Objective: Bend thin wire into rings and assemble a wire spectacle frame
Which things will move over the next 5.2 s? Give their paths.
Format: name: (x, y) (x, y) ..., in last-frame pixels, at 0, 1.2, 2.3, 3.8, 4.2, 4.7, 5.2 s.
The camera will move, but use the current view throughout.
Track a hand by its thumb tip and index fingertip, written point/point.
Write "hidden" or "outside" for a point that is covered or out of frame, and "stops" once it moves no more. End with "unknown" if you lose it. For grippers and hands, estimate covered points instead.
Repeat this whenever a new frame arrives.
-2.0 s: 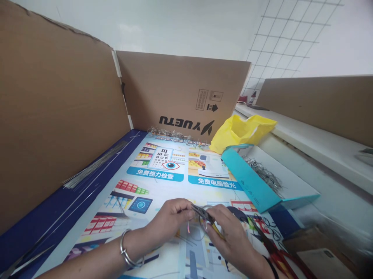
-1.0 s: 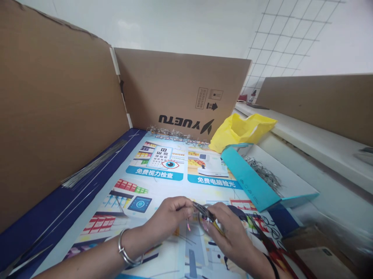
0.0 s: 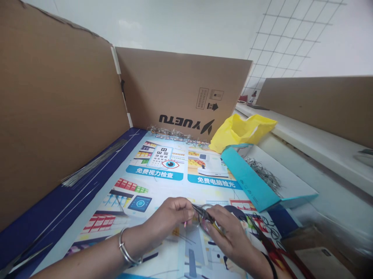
left hand: (197, 213)/(192, 222) (190, 205)/(189, 214) (191, 207)/(199, 205) (184, 206)/(193, 203) (188, 205)/(195, 204) (190, 204)/(197, 205) (192, 204)/(196, 206)
right hand: (208, 222)/(205, 224) (208, 223)/(203, 219) stops

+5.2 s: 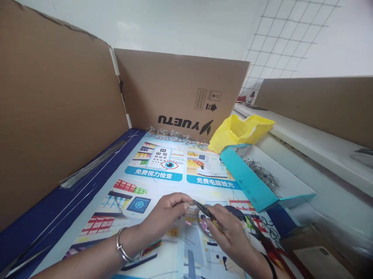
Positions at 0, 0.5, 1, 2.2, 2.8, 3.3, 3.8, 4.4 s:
yellow-handled pliers: (206, 212) (215, 200) (216, 188) stops
thin wire ring: (191, 209) (186, 204) (180, 199) (187, 207) (186, 204) (186, 206) (186, 207) (186, 201)
left hand: (191, 205)/(195, 207) (181, 197)/(186, 199) (177, 192)/(179, 197) (186, 199)/(181, 205) (183, 192)/(182, 200) (184, 195)/(181, 205) (184, 193)/(181, 206) (182, 190)/(184, 195)
right hand: (208, 219)/(203, 218) (213, 207)/(212, 201) (211, 190)/(210, 187) (190, 201)/(191, 206) (190, 193)/(191, 198) (188, 198)/(188, 202) (188, 200)/(188, 204) (190, 190)/(191, 198)

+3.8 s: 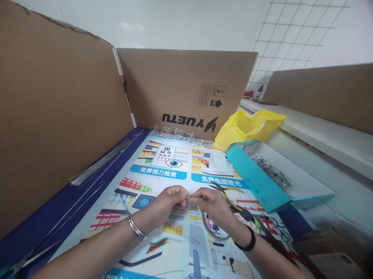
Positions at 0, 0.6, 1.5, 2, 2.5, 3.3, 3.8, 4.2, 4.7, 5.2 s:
thin wire ring: (190, 205) (191, 199) (189, 204) (190, 204) (184, 200) (182, 202) (182, 202) (182, 203) (182, 203) (182, 200)
left hand: (188, 192)/(185, 204) (186, 189)/(188, 194) (183, 195)/(184, 203) (181, 196)/(181, 200) (180, 184)/(182, 184) (178, 194)/(179, 200) (176, 195)/(179, 200) (176, 194)/(178, 199) (177, 195)/(179, 199) (174, 186)/(176, 191)
right hand: (192, 198)/(192, 203) (194, 189)/(196, 197) (196, 197)/(194, 201) (196, 197)/(195, 202) (198, 191)/(194, 192) (190, 211)/(184, 194) (186, 213)/(183, 196) (186, 213)/(183, 195) (186, 212)/(183, 196) (200, 187)/(200, 193)

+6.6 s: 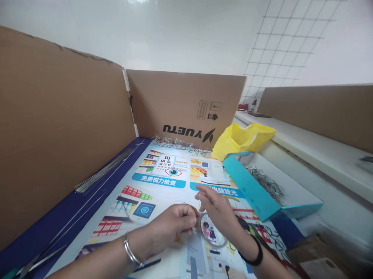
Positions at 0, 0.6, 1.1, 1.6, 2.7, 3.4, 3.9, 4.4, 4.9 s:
short wire piece: (200, 213) (215, 229) (214, 213) (219, 222) (215, 219) (222, 219) (222, 220) (222, 223) (221, 223)
left hand: (200, 221)/(195, 227) (211, 230)/(218, 227) (211, 205)/(209, 213) (217, 216)/(215, 225) (204, 222)/(203, 230) outside stops
right hand: (200, 195)/(194, 190) (222, 227)/(217, 239) (228, 226)/(218, 218) (224, 234)/(219, 228) (229, 227)/(235, 237) (228, 229)/(234, 235) (227, 229)/(231, 235) (226, 229)/(229, 236) (226, 230)/(228, 236)

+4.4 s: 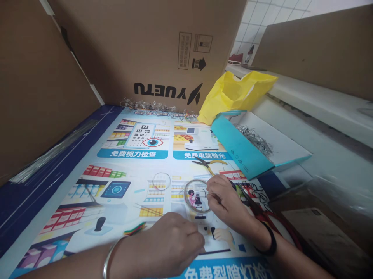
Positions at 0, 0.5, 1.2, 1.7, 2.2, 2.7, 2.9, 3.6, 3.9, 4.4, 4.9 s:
short wire piece: (207, 190) (207, 190) (207, 191) (207, 191) (207, 191) (207, 192) (207, 194) (210, 192) (212, 191) (215, 195) (216, 195)
right hand: (212, 195)/(215, 202) (212, 196)/(214, 202) (210, 194)/(213, 201) (211, 195)/(213, 201) (211, 196)/(214, 202) (208, 193)/(210, 201) (204, 193)/(207, 201) (207, 195)/(208, 200) (208, 194)/(213, 202) (208, 195)/(214, 202) (210, 195)/(216, 202)

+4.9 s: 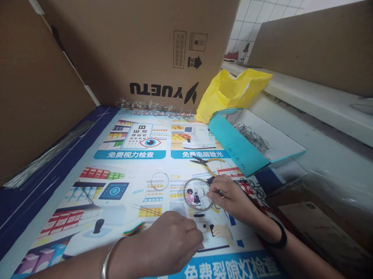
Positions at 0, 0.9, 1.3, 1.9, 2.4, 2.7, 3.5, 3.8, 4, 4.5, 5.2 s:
short wire piece: (214, 193) (214, 193) (214, 193) (213, 194) (213, 194) (212, 194) (211, 192) (211, 182) (210, 185) (211, 191) (212, 192)
right hand: (209, 193)/(215, 199) (209, 192)/(214, 200) (209, 192)/(214, 200) (208, 193)/(212, 200) (209, 193)/(213, 200) (207, 193)/(211, 200) (205, 193)/(207, 199) (216, 185)/(218, 193) (214, 189)/(216, 198) (207, 193)/(211, 199) (208, 191)/(214, 198)

